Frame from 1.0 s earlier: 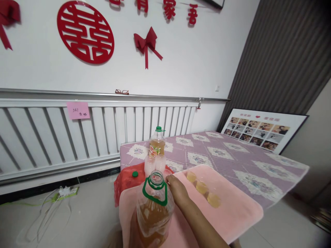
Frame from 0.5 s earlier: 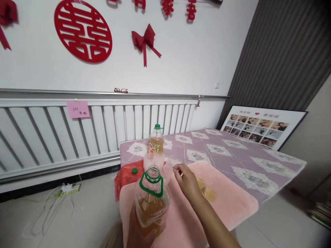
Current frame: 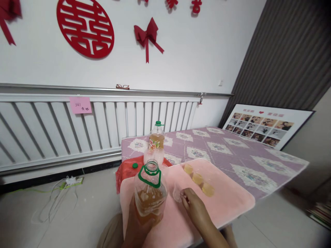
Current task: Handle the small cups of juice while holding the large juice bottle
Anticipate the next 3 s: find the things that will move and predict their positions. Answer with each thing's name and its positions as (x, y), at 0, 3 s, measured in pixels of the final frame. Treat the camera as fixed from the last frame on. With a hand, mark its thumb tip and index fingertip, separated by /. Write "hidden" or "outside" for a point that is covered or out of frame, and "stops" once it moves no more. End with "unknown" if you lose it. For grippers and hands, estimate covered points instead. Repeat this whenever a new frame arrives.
right hand: (183, 195)/(183, 200) (183, 193)/(188, 184)

